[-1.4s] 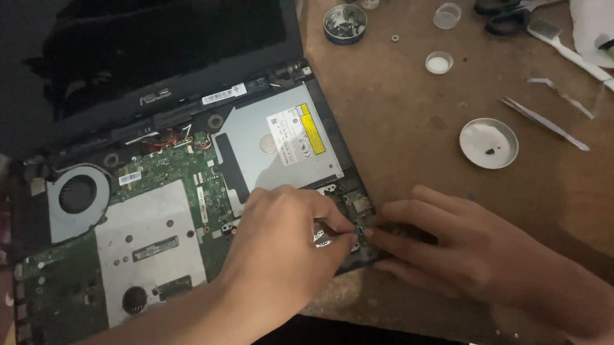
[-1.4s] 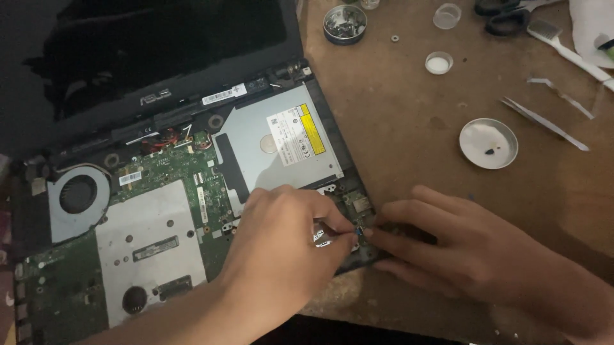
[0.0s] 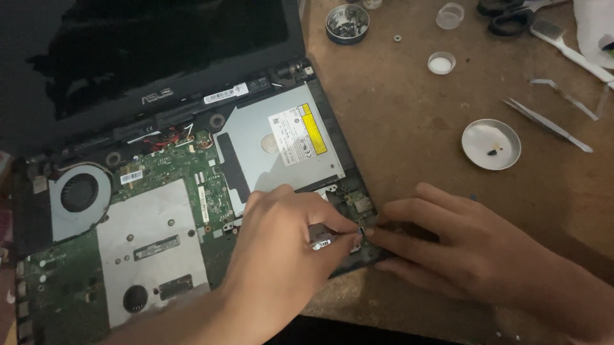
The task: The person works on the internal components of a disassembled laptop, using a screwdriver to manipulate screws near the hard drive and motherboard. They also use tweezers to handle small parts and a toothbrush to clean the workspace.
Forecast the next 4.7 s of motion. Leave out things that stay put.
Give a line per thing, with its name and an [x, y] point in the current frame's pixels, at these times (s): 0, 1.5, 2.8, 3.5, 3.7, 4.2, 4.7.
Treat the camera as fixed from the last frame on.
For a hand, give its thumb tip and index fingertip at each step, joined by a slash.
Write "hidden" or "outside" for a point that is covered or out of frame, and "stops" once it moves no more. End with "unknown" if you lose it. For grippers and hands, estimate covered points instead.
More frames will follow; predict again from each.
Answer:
left hand: [355, 233]/[357, 236] [360, 237]/[351, 249] [346, 226]/[345, 243] [328, 230]/[341, 239] [331, 230]/[346, 246] [337, 226]/[342, 247] [334, 231]/[345, 261]
right hand: [380, 261]/[372, 234] [371, 260]/[368, 254] [391, 247]/[386, 225] [384, 238]/[382, 234] [386, 239]/[384, 232] [389, 239]/[386, 235] [390, 242]/[385, 235]

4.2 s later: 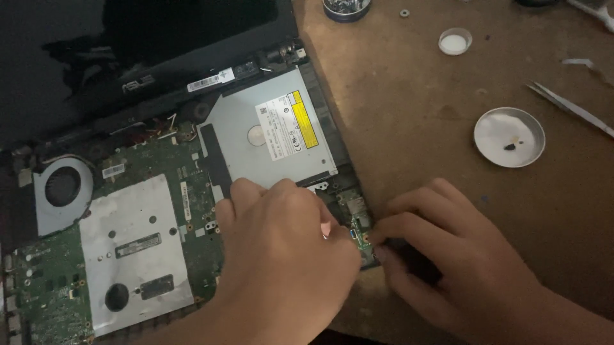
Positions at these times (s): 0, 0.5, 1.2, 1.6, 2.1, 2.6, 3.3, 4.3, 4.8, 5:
white ribbon cable with blue tip: [353, 233] [354, 234] hidden hidden [328, 242] [342, 240] [334, 231] [335, 232] [261, 278] [262, 279]
left hand: [323, 230]/[330, 252] [319, 235]/[328, 269] [322, 235]/[331, 266] [332, 228]/[338, 252] [345, 223]/[334, 246] [332, 244]/[332, 244] [301, 296]/[329, 240] [300, 302]/[322, 240] [297, 317]/[325, 240] [298, 317]/[323, 242]
right hand: [380, 247]/[376, 242] [381, 249]/[375, 242] [381, 249]/[375, 242] [380, 249]/[372, 242] [384, 249]/[365, 241] [380, 252]/[362, 241] [384, 256]/[356, 236] [386, 261]/[359, 238] [369, 256]/[360, 239] [368, 256]/[359, 241]

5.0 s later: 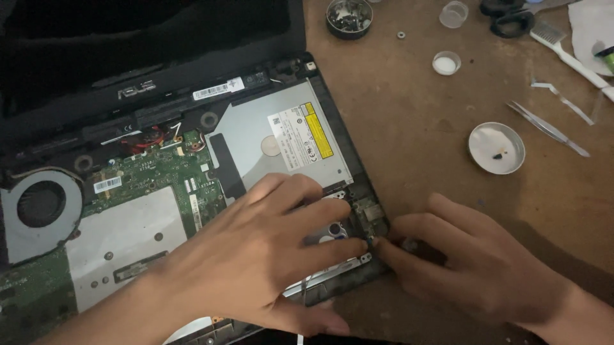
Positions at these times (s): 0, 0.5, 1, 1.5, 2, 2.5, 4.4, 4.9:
white ribbon cable with blue tip: [304, 291] [304, 298] [288, 329] [302, 314] [301, 321] hidden hidden hidden
left hand: [351, 326]/[359, 250] [349, 338]/[356, 256] outside/[344, 262] outside/[205, 336] outside/[164, 332] outside/[172, 321] [220, 327]/[220, 279] [224, 327]/[221, 280]
right hand: [394, 261]/[384, 247] [388, 270]/[376, 255] [389, 274]/[375, 247] [345, 329]/[308, 290] [299, 331]/[280, 316] [276, 307]/[277, 300] unknown

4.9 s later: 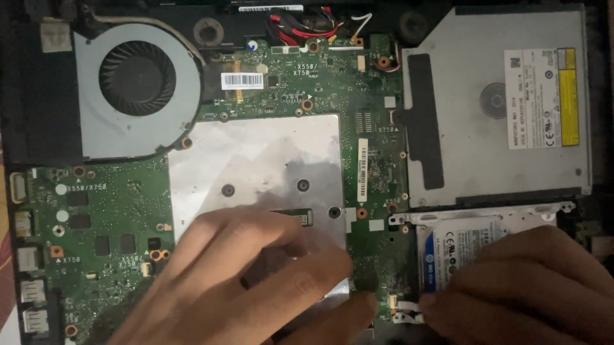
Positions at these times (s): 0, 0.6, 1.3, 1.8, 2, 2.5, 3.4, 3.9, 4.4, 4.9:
white ribbon cable with blue tip: hidden hidden [473, 299] [426, 295] [422, 297] [425, 297] [402, 307] [399, 305] stops
left hand: [362, 332]/[364, 269] outside [427, 307]/[376, 303] [407, 304]/[376, 303] [407, 303]/[372, 306] [398, 301]/[371, 305] [372, 324]/[367, 315] [359, 318]/[363, 321] [363, 323]/[364, 327] [372, 333]/[382, 319]

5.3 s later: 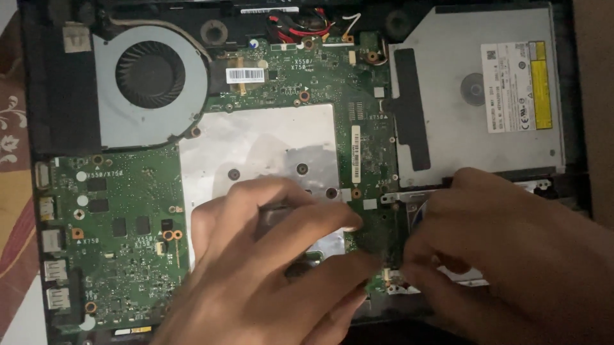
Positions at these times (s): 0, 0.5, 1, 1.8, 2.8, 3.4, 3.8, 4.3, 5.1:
white ribbon cable with blue tip: [396, 276] [392, 276] [391, 275] hidden hidden hidden hidden [401, 270] [412, 268]
left hand: [373, 290]/[362, 265] [380, 283]/[379, 275] [393, 281]/[389, 279] [392, 278]/[395, 283] [384, 289]/[399, 286] [394, 283]/[396, 295] [391, 287]/[394, 286] [366, 279]/[371, 289] [361, 293]/[368, 270]
right hand: [412, 269]/[434, 281] [403, 268]/[430, 291] [410, 267]/[435, 298] [412, 256]/[439, 295] [415, 262]/[457, 310] [391, 260]/[439, 309] [397, 281]/[404, 284] [415, 303]/[408, 275] [440, 307]/[421, 283]

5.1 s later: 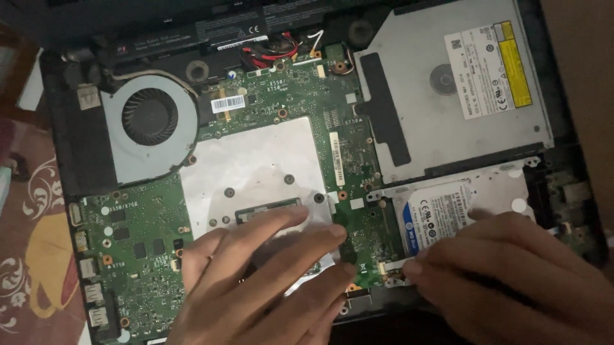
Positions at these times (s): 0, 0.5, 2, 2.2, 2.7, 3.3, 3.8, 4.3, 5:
white ribbon cable with blue tip: [398, 265] [392, 266] [413, 265] [422, 264] [443, 259] [446, 258] [436, 257] [437, 259] [391, 268]
left hand: [352, 292]/[353, 270] [360, 290]/[358, 270] [406, 344]/[394, 280] outside/[414, 272] [410, 340]/[390, 283] outside/[386, 288] [392, 325]/[378, 278] [356, 284]/[353, 272] [347, 292]/[330, 264]
right hand: [427, 299]/[407, 278] [424, 301]/[408, 277] [455, 304]/[425, 269] [458, 306]/[426, 271] [516, 294]/[476, 253] [500, 265]/[467, 252] [476, 289]/[456, 249] [489, 303]/[461, 259] [425, 282]/[399, 265]

